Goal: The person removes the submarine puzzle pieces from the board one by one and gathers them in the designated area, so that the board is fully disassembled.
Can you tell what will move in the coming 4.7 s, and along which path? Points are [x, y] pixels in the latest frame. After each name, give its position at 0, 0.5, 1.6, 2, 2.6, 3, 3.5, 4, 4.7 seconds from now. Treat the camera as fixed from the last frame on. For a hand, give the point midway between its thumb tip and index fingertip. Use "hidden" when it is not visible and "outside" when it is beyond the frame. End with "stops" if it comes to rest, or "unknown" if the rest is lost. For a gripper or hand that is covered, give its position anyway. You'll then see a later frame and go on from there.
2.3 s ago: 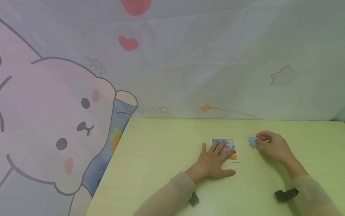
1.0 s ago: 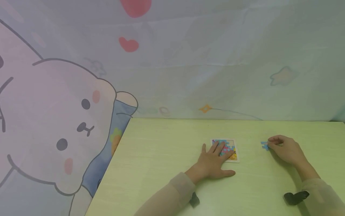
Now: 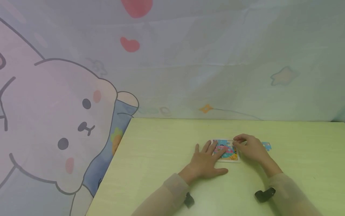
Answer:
blue edge puzzle piece with periscope: [224, 143] [224, 143] [224, 143] [223, 141] [223, 140] [231, 142] [248, 142] [254, 144] [254, 145]
right hand: [228, 139] [223, 140] [222, 140] [221, 141] [221, 139] [228, 136] [243, 139] [249, 140] [243, 140]

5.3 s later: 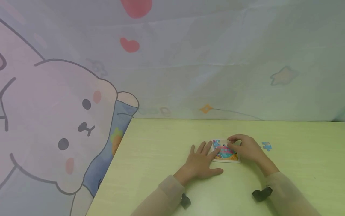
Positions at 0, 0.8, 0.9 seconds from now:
right hand: [223, 140] [215, 143] [215, 143]

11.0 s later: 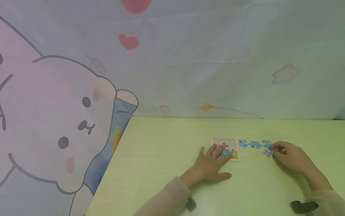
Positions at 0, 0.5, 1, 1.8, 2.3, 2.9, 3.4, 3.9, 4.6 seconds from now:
pink submarine body puzzle piece: [226, 148] [226, 148] [226, 148] [225, 146] [226, 145] [225, 144] [226, 145] [237, 144] [256, 150]
right hand: [263, 147] [253, 143] [229, 141] [219, 143] [219, 143] [219, 142] [221, 138] [231, 138] [249, 142]

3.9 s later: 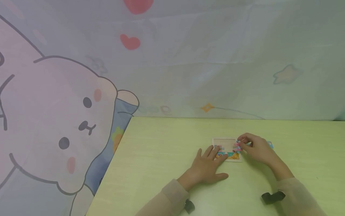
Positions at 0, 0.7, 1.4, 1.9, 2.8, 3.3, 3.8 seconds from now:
pink submarine body puzzle piece: [238, 146] [257, 152] stops
right hand: [233, 140] [250, 145] [251, 147] [250, 145] [222, 142] [216, 144] [216, 144]

